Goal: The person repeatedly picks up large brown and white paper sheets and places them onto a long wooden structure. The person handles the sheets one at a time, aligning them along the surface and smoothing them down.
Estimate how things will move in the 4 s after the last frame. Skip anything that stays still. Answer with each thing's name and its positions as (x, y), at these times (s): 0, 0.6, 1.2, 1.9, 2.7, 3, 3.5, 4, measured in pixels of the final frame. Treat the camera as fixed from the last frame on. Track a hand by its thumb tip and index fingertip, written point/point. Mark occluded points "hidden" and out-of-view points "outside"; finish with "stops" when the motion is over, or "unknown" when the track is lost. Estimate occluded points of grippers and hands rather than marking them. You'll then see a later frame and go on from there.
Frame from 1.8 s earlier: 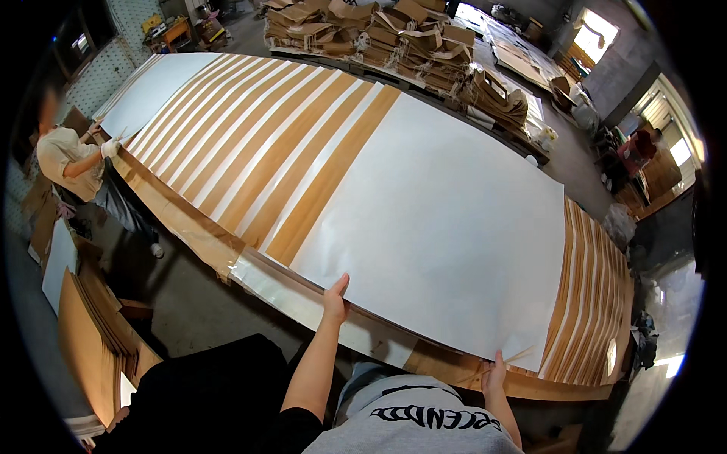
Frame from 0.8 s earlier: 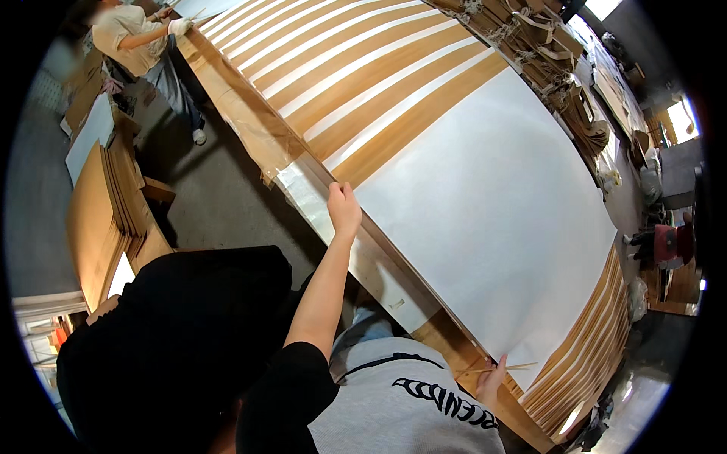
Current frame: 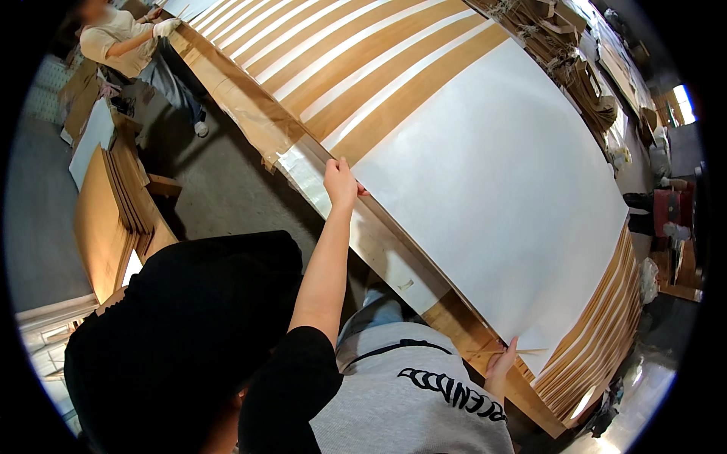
large white paper sheet: (502, 191) (508, 204) (545, 241) (546, 252) (576, 280) (576, 280) hidden hidden
thin wooden stick: (509, 352) (504, 346) (501, 348) (504, 359) (471, 406) (477, 425) (499, 449) outside
left hand: (343, 158)/(347, 169) (399, 201)/(398, 196) (414, 246)/(418, 242) (407, 237)/(410, 234) (483, 387)/(493, 386) (486, 417)/(485, 413) (518, 436)/(517, 435) (522, 447)/(521, 445)
right hand: (519, 337)/(514, 331) (511, 338)/(508, 334) (506, 336)/(491, 341) (511, 348)/(496, 348) (469, 401)/(465, 396) (478, 426)/(476, 421) outside/(489, 450) outside

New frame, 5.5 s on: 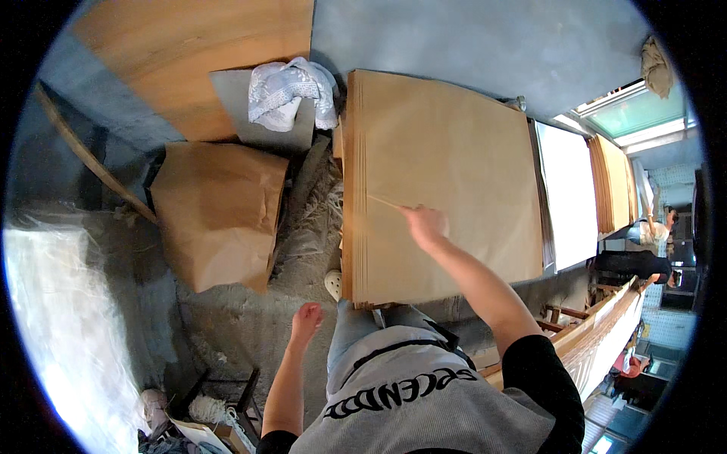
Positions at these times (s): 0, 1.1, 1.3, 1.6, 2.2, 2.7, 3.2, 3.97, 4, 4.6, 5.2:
thin wooden stick: (403, 208) (408, 204) (427, 197) (420, 203) (425, 241) (428, 263) (425, 260) (394, 217) (398, 216) (410, 221) (462, 273)
bunch of large brown paper sheets: (449, 182) (449, 182) (449, 182) (449, 182) (449, 182) (449, 182) (449, 182) (448, 189) (448, 188) (447, 190) (452, 213)
left hand: (318, 308)/(320, 307) (352, 309)/(364, 302) (348, 310)/(363, 307) (349, 310)/(365, 306) (352, 236)/(352, 233) (338, 231)/(333, 231) (342, 244)/(344, 247) (361, 252)/(359, 255) (362, 252)/(360, 255) (361, 250)/(358, 257) (369, 286)/(375, 279)
right hand: (418, 215)/(411, 210) (414, 211)/(413, 207) (429, 209)/(422, 204) (427, 213)/(418, 206) (434, 252)/(427, 244) (432, 273)/(427, 265) (429, 269)/(424, 262) (407, 230)/(399, 218) (408, 229)/(400, 217) (417, 233)/(410, 220) (461, 273)/(455, 274)

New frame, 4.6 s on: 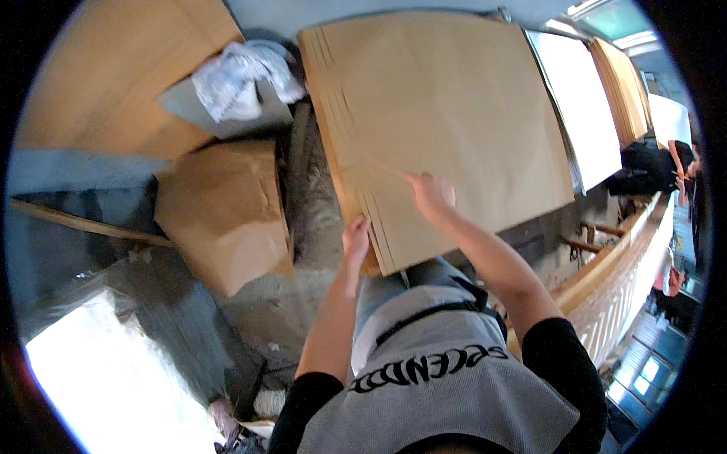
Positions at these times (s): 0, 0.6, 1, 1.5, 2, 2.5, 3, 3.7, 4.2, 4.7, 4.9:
thin wooden stick: (407, 175) (480, 217) (486, 230) (537, 203) (531, 204) (534, 189) (537, 198) (541, 211) (545, 214) stops
bunch of large brown paper sheets: (443, 127) (444, 148) (433, 144) (423, 127) (416, 127) (413, 120) (415, 122) (421, 151) (428, 155) (433, 135) (429, 130)
left hand: (366, 217)/(365, 224) (379, 259)/(385, 247) (437, 236)/(437, 234) (423, 234)/(420, 238) (411, 240)/(403, 239) (418, 233)/(417, 236) (407, 239)/(407, 239) (431, 249)/(437, 253) (435, 257)/(438, 258) (381, 252)/(369, 254) (369, 231)/(353, 234)
right hand: (417, 187)/(407, 174) (478, 218)/(473, 220) (477, 254)/(470, 258) (526, 202)/(526, 211) (521, 196)/(522, 203) (522, 186)/(524, 197) (517, 195)/(516, 196) (532, 202)/(536, 213) (537, 209)/(537, 216) stops

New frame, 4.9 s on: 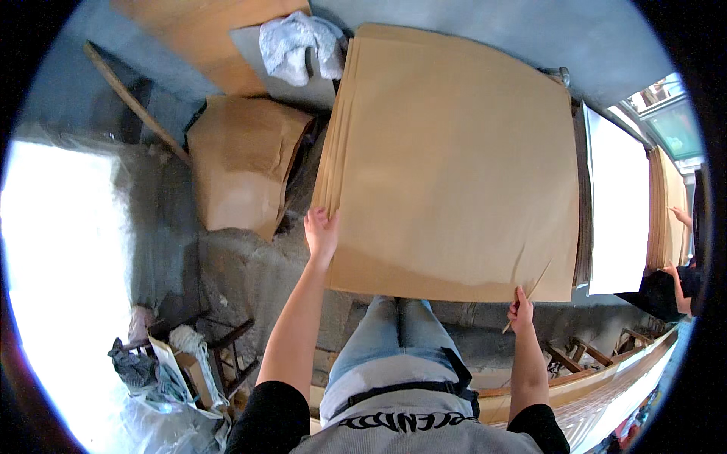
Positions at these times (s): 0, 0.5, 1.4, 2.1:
bunch of large brown paper sheets: (454, 168) (455, 167) (445, 199) (445, 205)
left hand: (337, 214)/(322, 210) (341, 216)/(336, 222) (332, 235)/(327, 234) (321, 250)/(302, 245)

